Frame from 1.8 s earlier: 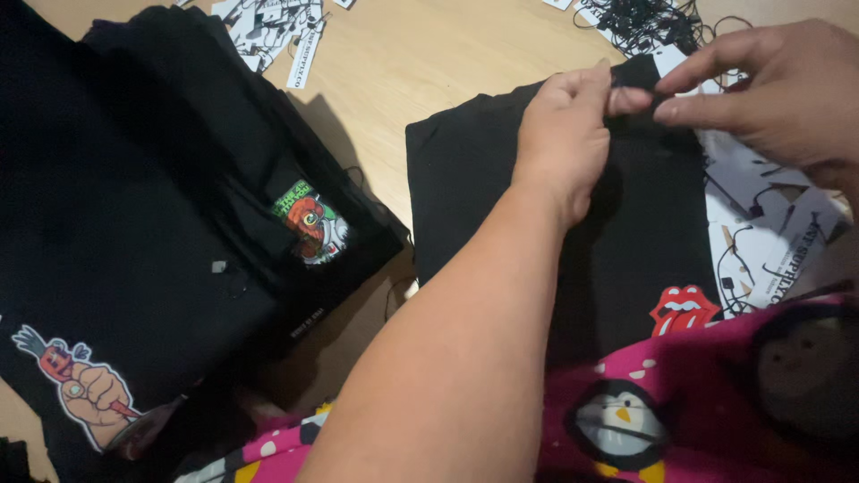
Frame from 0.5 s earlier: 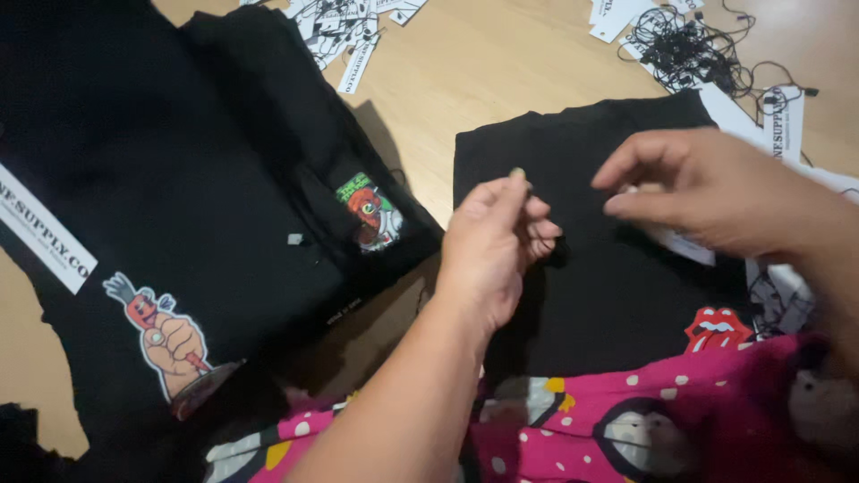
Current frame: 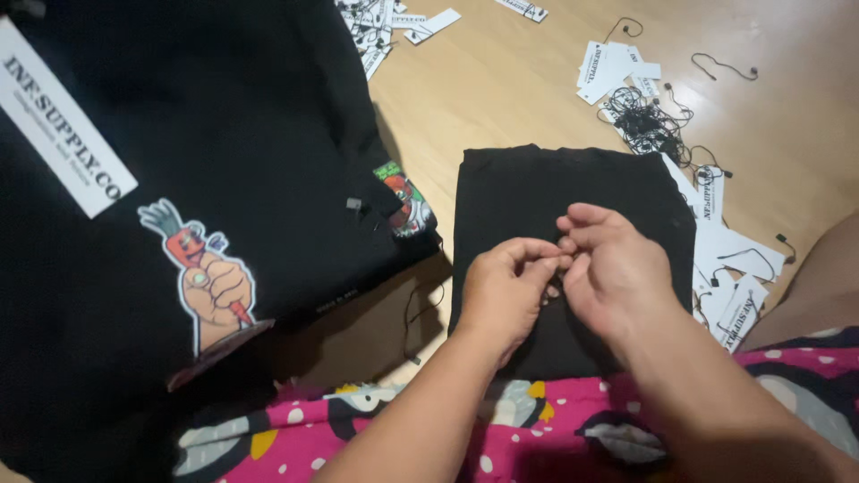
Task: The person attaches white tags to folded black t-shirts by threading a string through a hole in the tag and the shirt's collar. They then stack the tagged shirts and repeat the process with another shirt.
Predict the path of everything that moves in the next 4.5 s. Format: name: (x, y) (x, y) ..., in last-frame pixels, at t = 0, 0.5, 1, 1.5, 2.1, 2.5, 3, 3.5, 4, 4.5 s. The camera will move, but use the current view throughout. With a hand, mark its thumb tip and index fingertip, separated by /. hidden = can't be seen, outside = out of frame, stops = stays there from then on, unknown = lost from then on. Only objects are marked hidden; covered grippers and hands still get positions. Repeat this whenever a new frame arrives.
white hang tag with black string: (668, 263) (661, 280) (655, 297) (644, 288) (632, 278) (633, 271) (629, 272) (632, 277) stops
left hand: (556, 261)/(559, 252) (561, 282)/(547, 267) (530, 269)/(539, 269) (562, 229)/(562, 222) (582, 177)/(576, 161) (578, 163)/(566, 171) (590, 152)/(575, 148) (588, 160)/(591, 156) (591, 186)/(589, 174) (596, 198)/(588, 183)
right hand: (570, 234)/(575, 208) (560, 255)/(570, 231) (551, 272)/(533, 259) (586, 233)/(581, 233) (604, 191)/(600, 196) (603, 172)/(599, 179) (606, 172)/(600, 176) (605, 187)/(601, 187) (618, 196)/(609, 195) (600, 205)/(597, 197)

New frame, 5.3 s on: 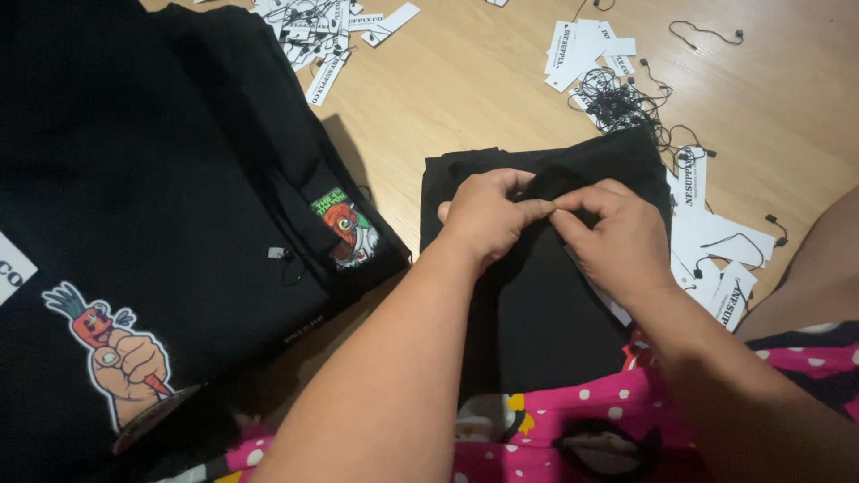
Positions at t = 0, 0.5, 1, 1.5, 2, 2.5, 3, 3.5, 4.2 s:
white hang tag with black string: (609, 302) (603, 295) (602, 289) (603, 287) (602, 279) (602, 282) (599, 290) stops
left hand: (551, 206)/(543, 185) (545, 201)/(541, 185) (544, 199)/(541, 182) (558, 206)/(538, 182) (549, 215)/(540, 170) (545, 206)/(534, 173) (544, 204)/(538, 172) (558, 208)/(543, 175) (536, 202)/(525, 163)
right hand: (558, 212)/(555, 205) (563, 205)/(555, 201) (556, 207)/(552, 204) (558, 210)/(555, 209) (576, 211)/(568, 208) (563, 201)/(558, 197) (551, 205)/(554, 191) (567, 194)/(556, 194) (553, 194)/(546, 192)

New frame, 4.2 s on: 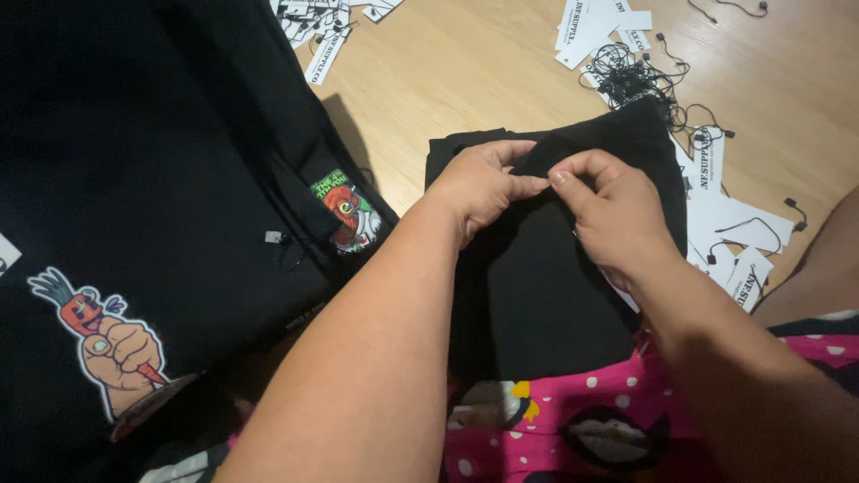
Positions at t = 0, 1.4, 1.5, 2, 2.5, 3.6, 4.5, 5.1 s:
left hand: (543, 185)/(532, 144) (551, 189)/(530, 146) (558, 188)/(531, 141) (556, 177)/(546, 149) (572, 199)/(537, 142) (544, 186)/(525, 146) (559, 191)/(540, 149) (557, 187)/(544, 144)
right hand: (561, 177)/(554, 175) (580, 180)/(569, 181) (581, 184)/(573, 184) (574, 179)/(562, 177) (579, 183)/(569, 183) (569, 181)/(561, 182) (562, 180)/(555, 185) (555, 182)/(554, 171)

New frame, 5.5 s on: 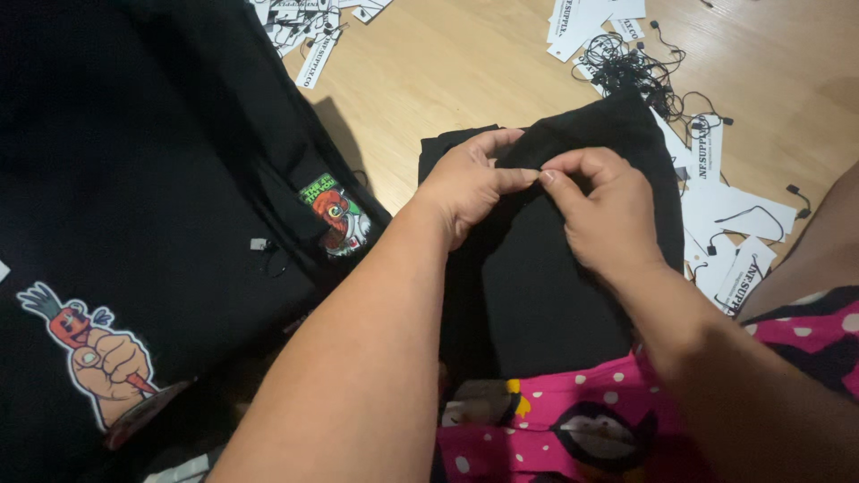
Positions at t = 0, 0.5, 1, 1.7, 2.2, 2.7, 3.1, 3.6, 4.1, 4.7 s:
white hang tag with black string: hidden hidden hidden hidden hidden (614, 283) (615, 274) (608, 261) (609, 268) (609, 269)
left hand: (529, 176)/(511, 135) (524, 176)/(509, 136) (533, 180)/(516, 140) (527, 174)/(510, 134) (531, 171)/(512, 134) (532, 160)/(510, 129) (526, 172)/(505, 133) (529, 165)/(534, 159) (525, 157)/(529, 167) (526, 159)/(532, 172)
right hand: (551, 174)/(546, 172) (545, 174)/(542, 172) (537, 179)/(538, 162) (543, 172)/(539, 167) (545, 170)/(537, 165) (530, 165)/(532, 166) (539, 161)/(535, 160) (552, 160)/(545, 166) stops

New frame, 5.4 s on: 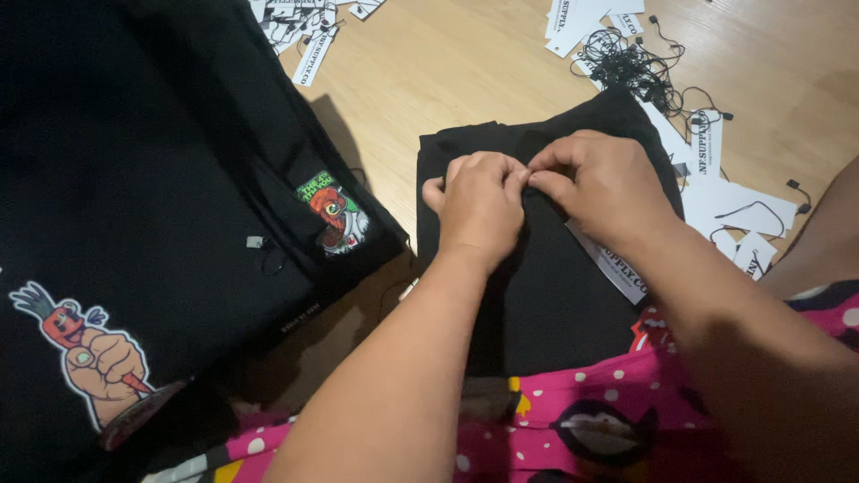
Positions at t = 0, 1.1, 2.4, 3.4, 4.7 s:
white hang tag with black string: (607, 262) (613, 268) (603, 250) hidden (568, 211)
left hand: (518, 173)/(522, 184) (522, 172)/(527, 168) (523, 209)/(529, 212) (525, 226)/(525, 224) (528, 141)/(530, 159)
right hand: (539, 171)/(536, 167) (540, 170)/(537, 171) (593, 196)/(571, 169) (538, 203)/(537, 184) (555, 148)/(539, 140)

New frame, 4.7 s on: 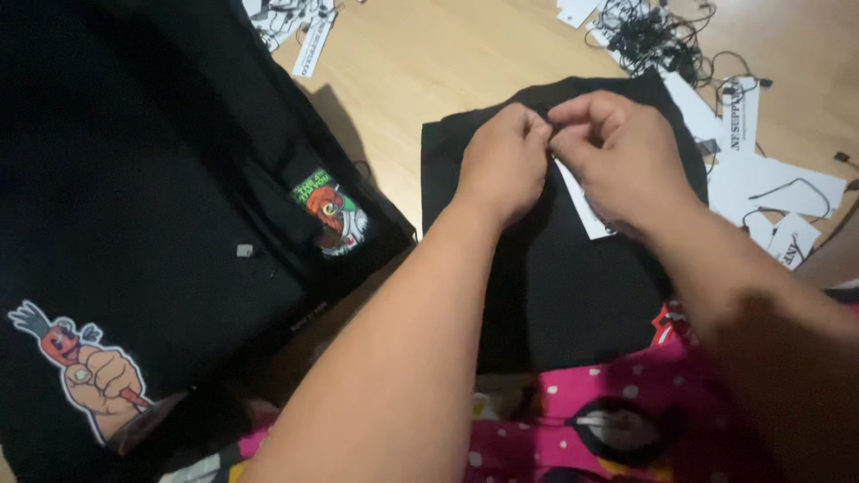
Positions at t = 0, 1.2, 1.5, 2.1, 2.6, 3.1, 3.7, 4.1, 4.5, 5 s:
white hang tag with black string: (584, 199) (565, 200) (566, 206) (568, 204) (566, 196) (582, 184) (581, 189) (576, 193) (590, 185) (608, 175)
left hand: (540, 125)/(542, 144) (550, 167)/(542, 143) (532, 187)/(535, 173) (546, 193)/(556, 159) (541, 146)/(536, 137) (568, 117)/(552, 116) (540, 109)/(563, 139) (552, 94)/(573, 115) (575, 86)/(591, 120) (521, 150)/(527, 132)
right hand: (569, 132)/(551, 123) (597, 152)/(589, 139) (597, 160)/(587, 147) (592, 155)/(584, 152) (603, 148)/(591, 138) (576, 128)/(564, 120) (559, 152)/(556, 137) (573, 143)/(569, 126) (582, 126)/(582, 147) (621, 126)/(610, 124)

